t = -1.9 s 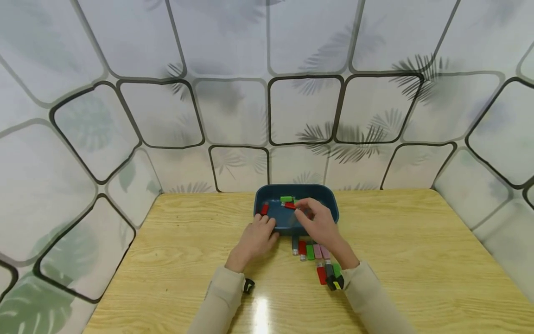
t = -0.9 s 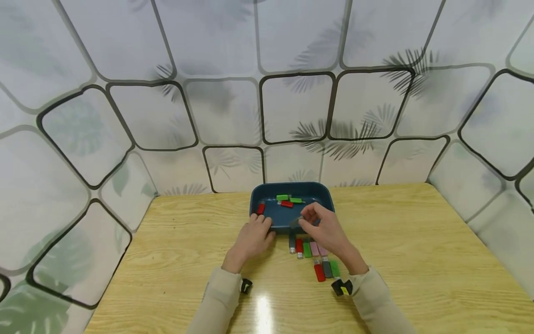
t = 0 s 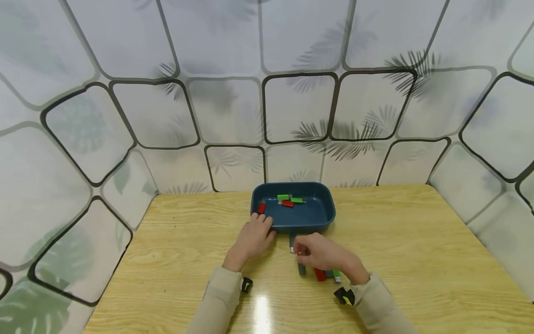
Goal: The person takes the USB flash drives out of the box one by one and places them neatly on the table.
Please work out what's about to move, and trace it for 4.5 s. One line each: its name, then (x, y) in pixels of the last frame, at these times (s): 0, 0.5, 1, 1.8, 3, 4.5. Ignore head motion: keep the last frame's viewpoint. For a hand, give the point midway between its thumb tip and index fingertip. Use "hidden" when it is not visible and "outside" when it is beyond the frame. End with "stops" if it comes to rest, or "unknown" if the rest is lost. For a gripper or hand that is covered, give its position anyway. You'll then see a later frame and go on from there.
gray USB flash drive: (301, 266) (308, 276) (306, 277) (308, 278) stops
right hand: (296, 257) (300, 264) (297, 264) (300, 266) (300, 270) (305, 236)

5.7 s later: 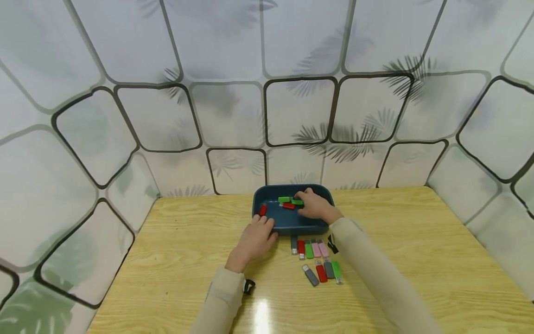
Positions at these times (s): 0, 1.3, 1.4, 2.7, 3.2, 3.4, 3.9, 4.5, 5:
green USB flash drive: (298, 202) (299, 207) (299, 208) (298, 203) (299, 218) (298, 223) (299, 233) (305, 236) (301, 246)
right hand: (296, 204) (299, 210) (300, 210) (297, 207) (296, 220) (294, 224) (294, 236) (300, 238) (295, 248)

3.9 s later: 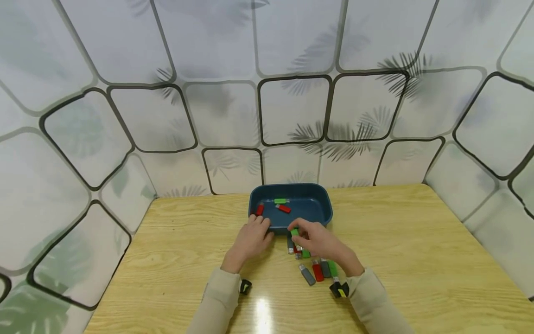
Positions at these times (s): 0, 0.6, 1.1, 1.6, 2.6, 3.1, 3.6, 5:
green USB flash drive: (295, 233) (301, 235) (297, 246) (296, 255) (296, 269) stops
right hand: (290, 236) (296, 237) (291, 247) (291, 257) (288, 266) (290, 264) (289, 255) (279, 213)

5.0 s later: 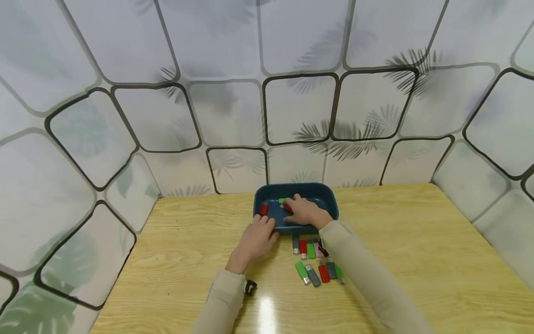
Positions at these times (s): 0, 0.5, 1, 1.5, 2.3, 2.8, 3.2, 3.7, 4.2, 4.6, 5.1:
red USB flash drive: (288, 209) (287, 209) (288, 211) (291, 209) (302, 207) (303, 215) (304, 217) (304, 216) (305, 217) (304, 219) (292, 264)
right hand: (284, 213) (285, 211) (287, 210) (290, 212) (293, 205) (296, 216) (298, 217) (299, 217) (301, 216) (300, 219) (285, 260)

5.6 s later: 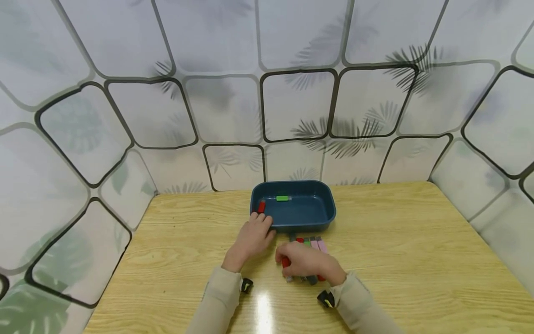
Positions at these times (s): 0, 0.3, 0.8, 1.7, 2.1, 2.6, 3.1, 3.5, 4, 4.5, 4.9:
right hand: (279, 268) (281, 270) (285, 270) (289, 268) (294, 231) (296, 203) (292, 202) (291, 204) (293, 205) stops

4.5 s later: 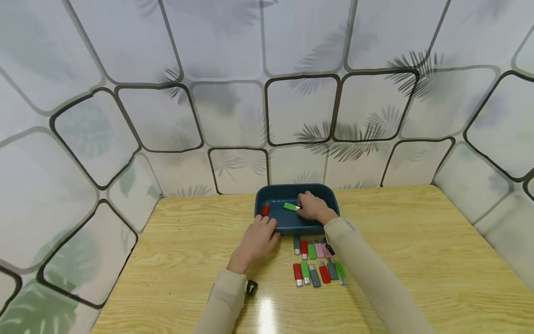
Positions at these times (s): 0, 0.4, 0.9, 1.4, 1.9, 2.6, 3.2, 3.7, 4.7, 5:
green USB flash drive: (291, 207) (291, 208) (291, 208) (291, 201) (292, 229) (292, 256) stops
right hand: (299, 210) (299, 210) (296, 207) (298, 200) (296, 222) (285, 245) (285, 246) (285, 255) (293, 252) (293, 251)

